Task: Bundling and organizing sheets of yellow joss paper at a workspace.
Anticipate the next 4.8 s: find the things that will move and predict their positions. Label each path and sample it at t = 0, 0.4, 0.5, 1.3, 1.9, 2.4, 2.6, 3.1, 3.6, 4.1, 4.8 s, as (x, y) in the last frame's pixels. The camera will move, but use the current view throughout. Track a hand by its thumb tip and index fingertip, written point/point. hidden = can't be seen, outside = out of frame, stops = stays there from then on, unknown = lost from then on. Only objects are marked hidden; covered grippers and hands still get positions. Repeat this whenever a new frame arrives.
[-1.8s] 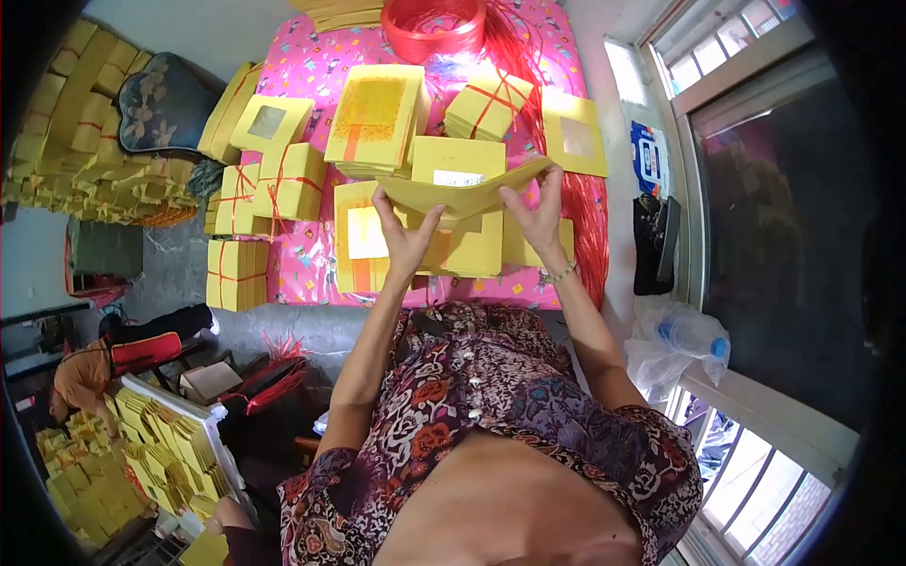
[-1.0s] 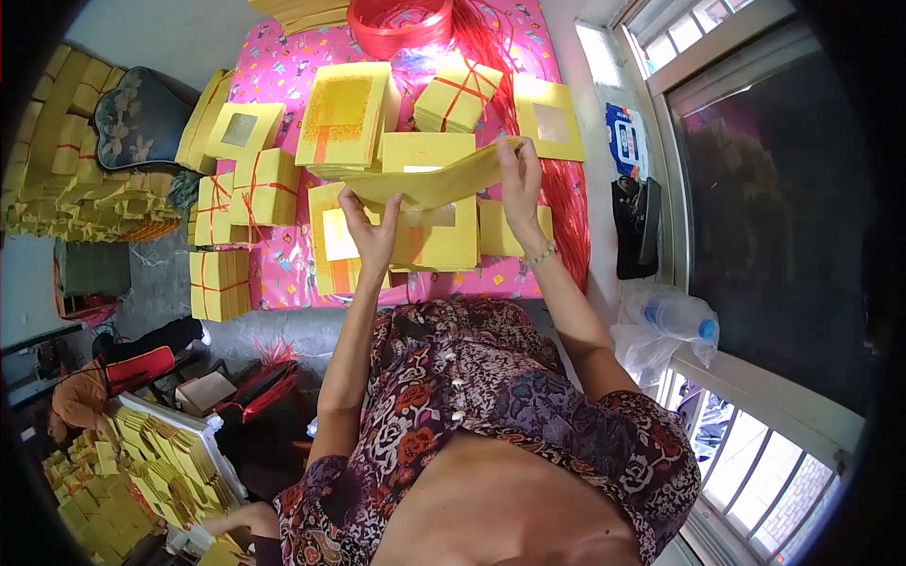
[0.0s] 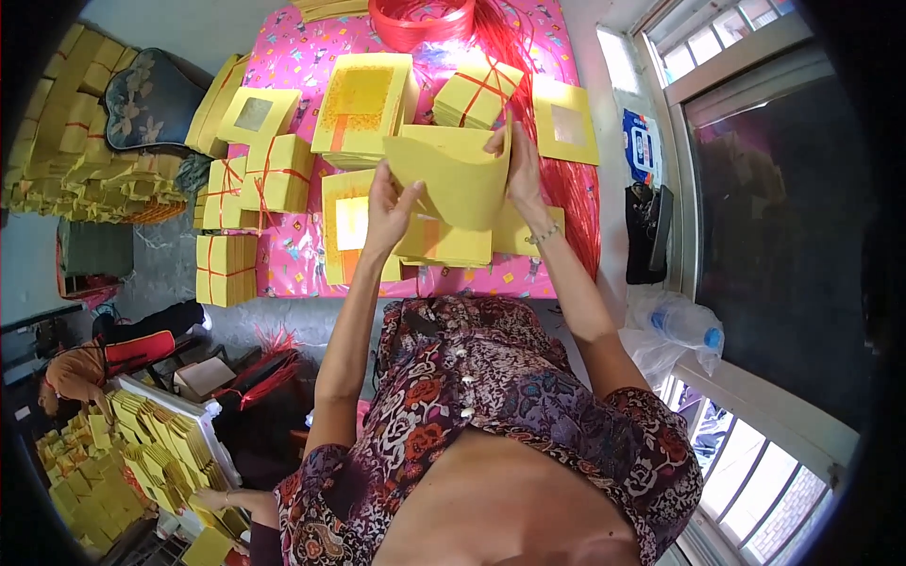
sheaf of yellow joss paper: (456, 181) (483, 201) (483, 203) (456, 153) (456, 159) (462, 171) (465, 164) (468, 166) (467, 161) (458, 181) (472, 168)
left hand: (418, 181)/(408, 158) (468, 202)/(460, 167) (471, 205)/(463, 168) (445, 177)/(432, 159) (446, 178)/(433, 161) (449, 183)/(440, 166) (447, 178)/(441, 161) (454, 161)/(454, 145) (452, 166)/(450, 143) (453, 188)/(442, 165) (447, 172)/(421, 151)
right hand: (517, 128)/(492, 140) (476, 147)/(457, 155) (478, 150)/(458, 156) (463, 177)/(474, 142) (466, 178)/(474, 149) (470, 185)/(473, 159) (471, 179)/(472, 153) (483, 150)/(471, 150) (482, 154)/(481, 134) (462, 170)/(447, 139) (528, 140)/(522, 129)

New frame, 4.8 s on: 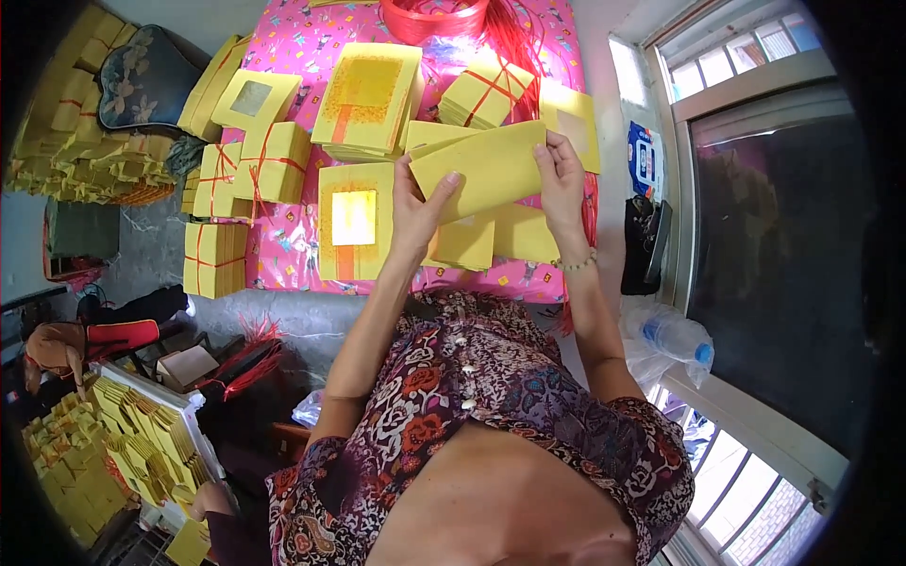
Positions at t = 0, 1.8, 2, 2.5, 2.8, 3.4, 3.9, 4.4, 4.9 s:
sheaf of yellow joss paper: (478, 170) (475, 207) (470, 193) (485, 197) (482, 195) (475, 186) (471, 163) (471, 155) (485, 165)
left hand: (454, 172)/(427, 149) (455, 191)/(464, 167) (447, 184)/(452, 156) (465, 203)/(458, 166) (467, 203)/(457, 168) (459, 194)/(450, 161) (458, 147)/(460, 138) (460, 141)/(462, 134) (471, 158)/(465, 132)
right hand: (537, 145)/(531, 134) (494, 173)/(506, 135) (498, 186)/(520, 144) (491, 216)/(518, 178) (486, 216)/(515, 174) (498, 200)/(505, 162) (485, 134)/(474, 139) (489, 127)/(479, 128) (510, 147)/(506, 124)

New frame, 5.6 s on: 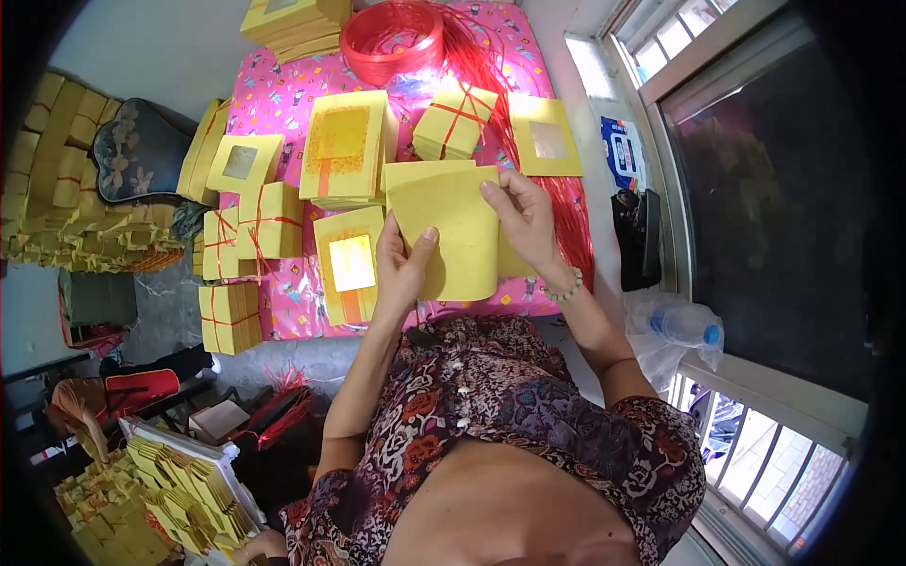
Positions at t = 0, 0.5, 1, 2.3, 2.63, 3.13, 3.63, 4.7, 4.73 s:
sheaf of yellow joss paper: (447, 235) (452, 234) (454, 229) (486, 240) (494, 250) (508, 244) (535, 241) (511, 248) (511, 248)
left hand: (434, 228)/(424, 198) (430, 230)/(422, 202) (425, 219)/(420, 197) (448, 228)/(444, 196) (454, 236)/(458, 207) (473, 229)/(475, 201) (409, 239)/(409, 223) (411, 294)/(412, 269) (411, 294)/(412, 270)
right hand: (484, 191)/(483, 197) (472, 228)/(480, 244) (473, 242)/(487, 256) (502, 246)/(499, 250) (515, 231)/(509, 237) (533, 238)/(525, 237) (563, 258)/(558, 258) (484, 273)/(488, 252) (476, 279)/(479, 258)

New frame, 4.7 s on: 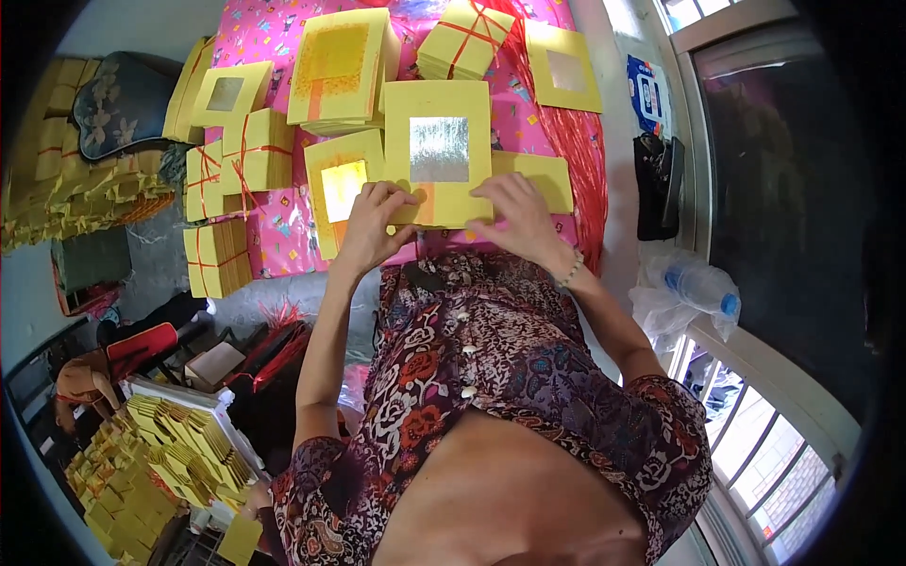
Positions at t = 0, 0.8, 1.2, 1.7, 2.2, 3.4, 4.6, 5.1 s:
sheaf of yellow joss paper with silver foil: (439, 151) (439, 150) (440, 149) (441, 149) (440, 150) (423, 137) (436, 148) (437, 151)
left hand: (411, 226)/(413, 199) (412, 209)/(406, 202) (414, 210)/(408, 204) (412, 224)/(412, 204) (410, 216)/(411, 206) (361, 173)/(359, 167) (386, 164)/(365, 145) (405, 167)/(364, 140)
right hand: (484, 213)/(489, 189) (467, 215)/(471, 201) (465, 217)/(471, 198) (466, 203)/(468, 199) (464, 207)/(470, 201) (526, 70)/(503, 57) (487, 141)/(506, 93) (470, 142)/(508, 99)

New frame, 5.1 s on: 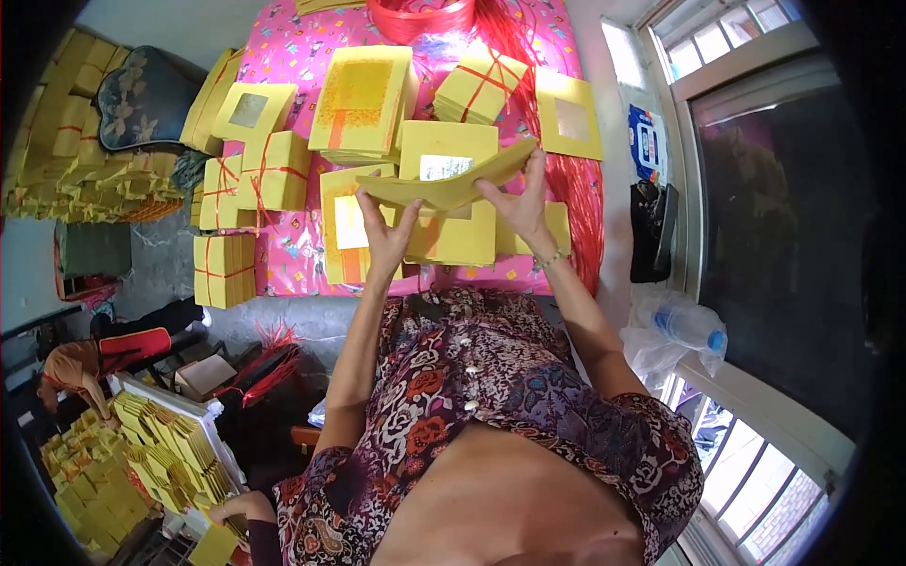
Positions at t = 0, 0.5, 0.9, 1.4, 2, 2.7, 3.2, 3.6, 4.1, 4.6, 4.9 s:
sheaf of yellow joss paper with silver foil: (447, 190) (476, 201) (486, 205) (469, 170) (466, 173) (471, 164) (474, 164) (474, 165) (476, 153) (475, 165) (476, 176)
left hand: (417, 202)/(380, 173) (446, 198)/(439, 168) (472, 198)/(456, 157) (454, 177)/(447, 149) (452, 183)/(445, 154) (458, 156)/(459, 138) (462, 151)/(463, 145) (460, 149)/(465, 147) (459, 156)/(456, 133) (463, 175)/(461, 153) (465, 183)/(462, 161)
right hand: (479, 184)/(516, 145) (500, 159)/(472, 138) (476, 169)/(448, 145) (484, 188)/(488, 152) (468, 193)/(477, 159) (481, 152)/(477, 136) (483, 148)/(475, 137) (484, 149)/(476, 139) (483, 161)/(490, 127) (487, 158)/(477, 124) (489, 166)/(468, 138)

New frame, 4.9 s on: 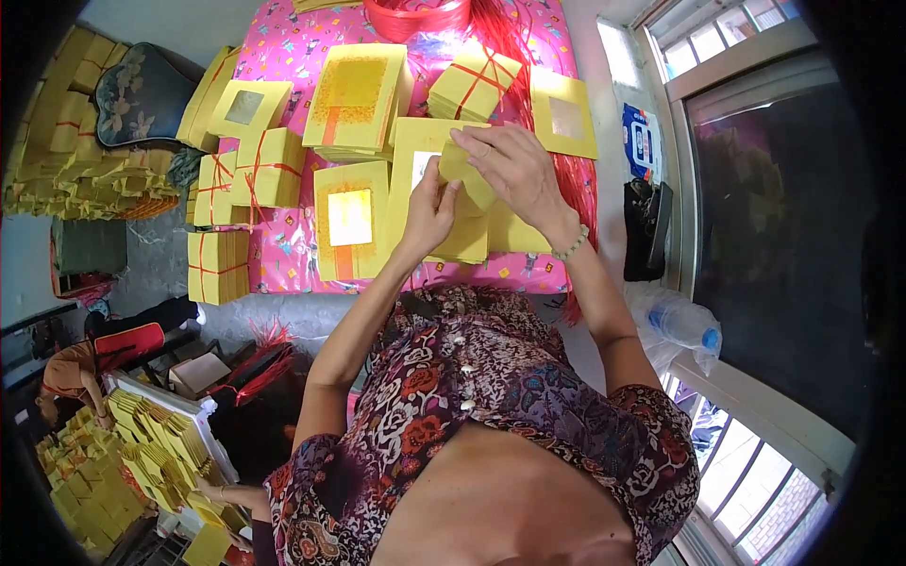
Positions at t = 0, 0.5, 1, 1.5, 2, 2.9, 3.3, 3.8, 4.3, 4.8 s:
sheaf of yellow joss paper with silver foil: (467, 173) (469, 171) (461, 195) (437, 210) (424, 226) (398, 222) (394, 200) (371, 177) (381, 172) (434, 215)
left hand: (457, 180)/(454, 158) (451, 181)/(445, 151) (444, 193)/(437, 160) (419, 208)/(413, 177) (402, 224)/(396, 196) (376, 234)/(358, 209) (374, 213)/(355, 189) (358, 193)/(340, 172) (375, 202)/(356, 175) (412, 232)/(413, 197)
right hand: (480, 162)/(459, 134) (496, 153)/(510, 111) (488, 173)/(482, 154) (470, 177)/(462, 174) (451, 215)/(449, 217) (443, 235)/(444, 243) (447, 217)/(456, 233) (432, 197)/(437, 206) (445, 203)/(442, 200) (479, 200)/(480, 194)

